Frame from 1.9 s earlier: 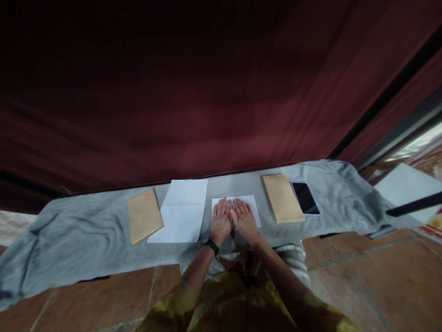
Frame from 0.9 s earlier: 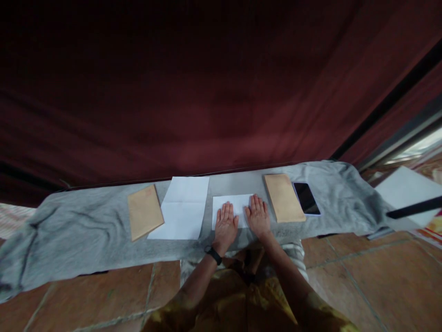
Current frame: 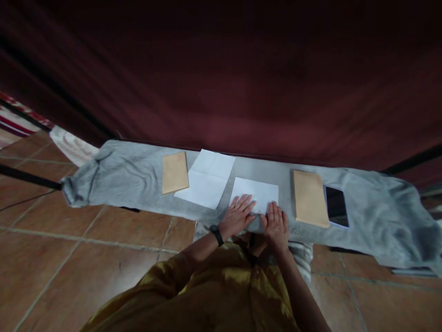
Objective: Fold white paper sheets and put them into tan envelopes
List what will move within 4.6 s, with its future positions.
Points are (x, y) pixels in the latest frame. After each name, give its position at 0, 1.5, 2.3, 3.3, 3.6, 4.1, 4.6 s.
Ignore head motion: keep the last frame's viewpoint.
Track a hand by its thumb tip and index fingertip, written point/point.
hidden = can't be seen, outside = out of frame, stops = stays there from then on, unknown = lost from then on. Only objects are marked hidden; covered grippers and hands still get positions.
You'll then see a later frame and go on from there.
left hand: (254, 218)/(254, 203) (253, 209)/(251, 195) (250, 194)/(252, 183) (260, 210)/(261, 198) (258, 217)/(259, 204) (259, 217)/(261, 202) unknown
right hand: (263, 218)/(270, 205) (260, 218)/(269, 205) (255, 193)/(257, 185) (265, 196)/(270, 186) (252, 198)/(251, 188) (261, 195)/(264, 184) (270, 203)/(278, 193)

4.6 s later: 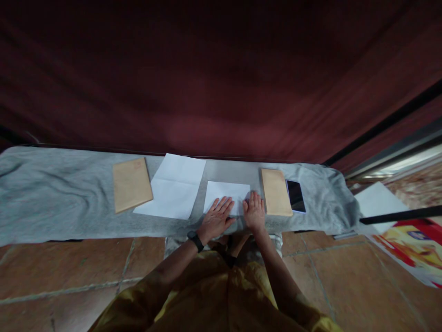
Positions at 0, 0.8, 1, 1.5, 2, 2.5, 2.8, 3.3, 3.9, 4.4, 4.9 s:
folded white paper sheet: (227, 198) (227, 198) (227, 198) (227, 198) (227, 198) (227, 198) (227, 198) (227, 198) (229, 198) (232, 184) (230, 198)
right hand: (244, 204)/(250, 193) (234, 215)/(238, 202) (234, 215)/(237, 201) (236, 214)/(237, 202) (227, 199)/(227, 189) (240, 201)/(246, 190) (244, 211)/(248, 199) (235, 219)/(236, 206) (225, 220)/(225, 207) (243, 196)/(237, 187) unknown

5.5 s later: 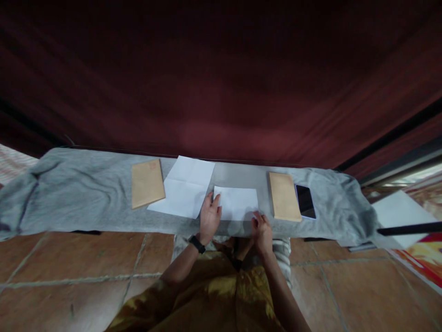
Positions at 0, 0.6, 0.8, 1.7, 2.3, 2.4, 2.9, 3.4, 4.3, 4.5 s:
left hand: (218, 207)/(220, 195) (236, 218)/(237, 206) (236, 219)/(237, 206) (229, 206)/(223, 193) (230, 208)/(225, 194) (229, 208)/(225, 195) (230, 209)/(226, 197) (230, 209)/(227, 195) (238, 209)/(237, 196) (238, 209)/(237, 196)
right hand: (254, 219)/(252, 213) (245, 217)/(246, 204) (241, 216)/(242, 204) (239, 212)/(241, 200) (238, 194)/(237, 188) (239, 193)/(237, 187) (240, 195)/(238, 190) (236, 207)/(237, 196) (238, 204)/(237, 195) (239, 204)/(240, 194)

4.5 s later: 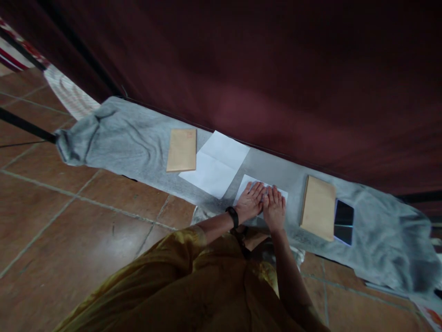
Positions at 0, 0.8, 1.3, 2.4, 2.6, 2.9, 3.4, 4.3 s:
left hand: (263, 203)/(266, 190) (257, 194)/(255, 180) (254, 193)/(253, 179) (262, 213)/(267, 199) (264, 221)/(266, 205) (259, 227)/(265, 211) (258, 230)/(263, 215) (262, 227)/(263, 207)
right hand: (266, 199)/(268, 188) (269, 199)/(278, 190) (269, 198)/(277, 189) (269, 213)/(280, 203) (270, 213)/(280, 203) (270, 213)/(279, 203) (263, 200)/(264, 189) (269, 226)/(275, 212)

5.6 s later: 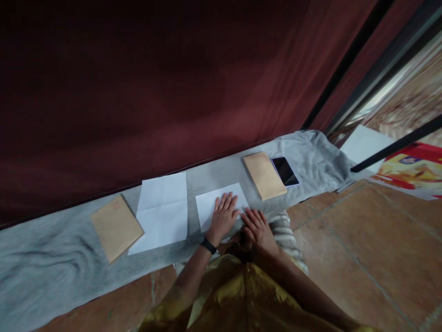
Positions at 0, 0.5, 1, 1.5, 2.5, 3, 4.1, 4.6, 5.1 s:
left hand: (237, 211)/(237, 198) (219, 218)/(212, 204) (216, 219)/(206, 206) (222, 207)/(213, 196) (215, 212)/(204, 200) (215, 212)/(204, 201) (214, 212)/(204, 202) (226, 210)/(220, 198) (221, 213)/(219, 200)
right hand: (245, 229)/(240, 216) (247, 229)/(243, 215) (235, 224)/(233, 210) (236, 224)/(234, 210) (229, 200)/(234, 187) (229, 200)/(235, 187) (230, 201)/(235, 188) (231, 202)/(234, 188) (222, 208)/(219, 197)

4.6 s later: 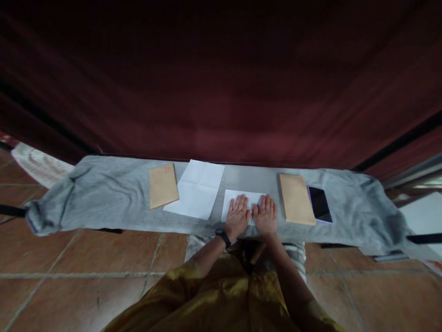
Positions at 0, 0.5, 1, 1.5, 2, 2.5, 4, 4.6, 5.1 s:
left hand: (249, 212)/(248, 199) (243, 212)/(246, 200) (248, 210)/(246, 198) (253, 214)/(252, 200) (251, 237)/(252, 220) (248, 241)/(249, 220) (240, 204)/(236, 191) stops
right hand: (256, 207)/(263, 197) (247, 209)/(247, 198) (257, 215)/(261, 204) (256, 216)/(261, 204) (252, 221)/(253, 208) (254, 231)/(259, 216) (248, 206)/(252, 197) (257, 205)/(266, 196) (252, 214)/(261, 202)

